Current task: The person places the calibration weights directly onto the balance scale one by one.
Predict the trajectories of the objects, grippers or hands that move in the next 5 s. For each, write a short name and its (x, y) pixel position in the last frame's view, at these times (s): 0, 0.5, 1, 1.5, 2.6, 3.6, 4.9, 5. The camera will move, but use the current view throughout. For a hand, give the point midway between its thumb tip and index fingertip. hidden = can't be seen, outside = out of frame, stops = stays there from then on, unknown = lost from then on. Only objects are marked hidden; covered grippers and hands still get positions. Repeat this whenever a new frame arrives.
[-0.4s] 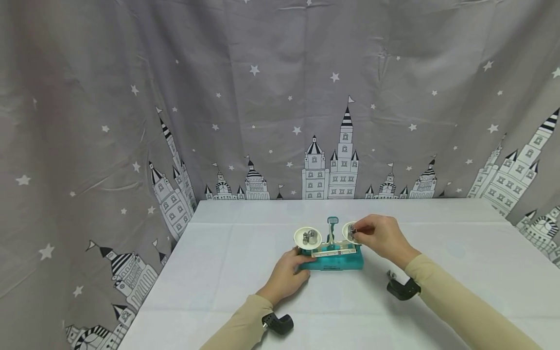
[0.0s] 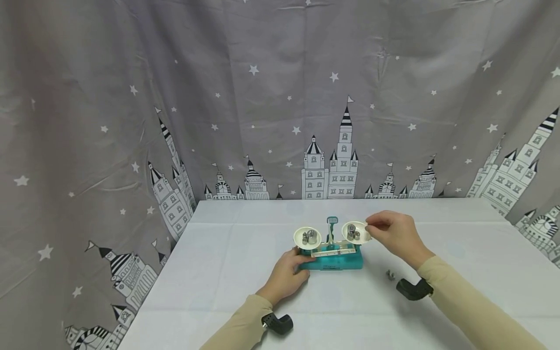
small metal calibration weight: (392, 276) (392, 276) (392, 276) (392, 276) (392, 273) (391, 271) (395, 263) (395, 262)
right hand: (357, 225) (382, 236) (388, 256) (385, 263) (377, 271) (378, 270) (382, 262) (382, 263)

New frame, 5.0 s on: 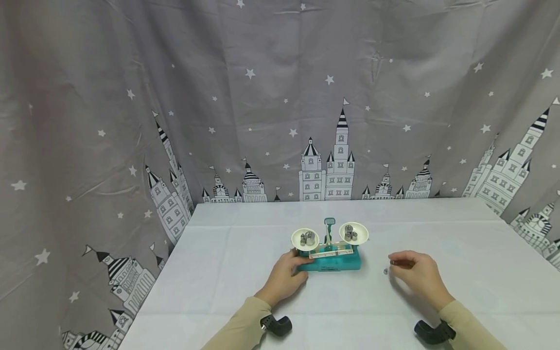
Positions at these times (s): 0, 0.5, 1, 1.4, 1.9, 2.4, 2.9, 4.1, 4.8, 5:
small metal calibration weight: (392, 262) (391, 262) (391, 262) (390, 261) (389, 261) (390, 255) (387, 247) (359, 227) stops
right hand: (380, 263) (379, 262) (380, 262) (378, 261) (379, 260) (378, 254) (375, 245) (349, 227) stops

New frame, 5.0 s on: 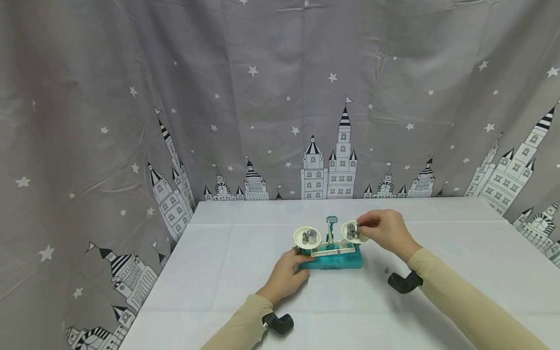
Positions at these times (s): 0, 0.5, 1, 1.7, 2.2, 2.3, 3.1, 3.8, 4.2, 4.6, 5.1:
right hand: (348, 226) (347, 227) (347, 228) (351, 225) (377, 225) (384, 227) (391, 243) (383, 256) (380, 259) (375, 265) (373, 267)

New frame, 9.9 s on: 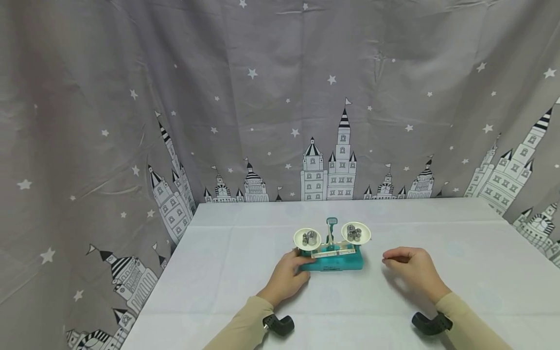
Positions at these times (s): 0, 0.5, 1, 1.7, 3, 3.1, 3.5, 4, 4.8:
tiny metal calibration weight: (383, 260) (384, 238) (369, 222) (356, 222) (354, 225) stops
right hand: (373, 259) (373, 238) (359, 222) (346, 222) (344, 224) stops

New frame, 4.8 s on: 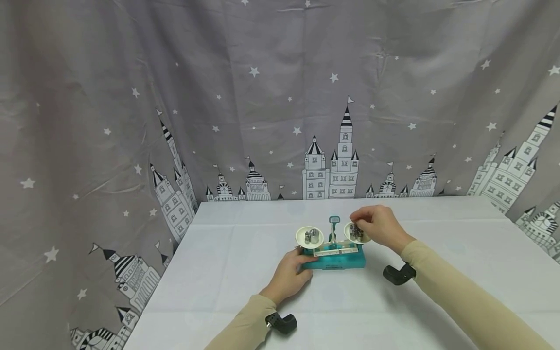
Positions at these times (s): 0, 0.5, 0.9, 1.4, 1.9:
right hand: (344, 220) (342, 221) (341, 222) (347, 217) (380, 226)

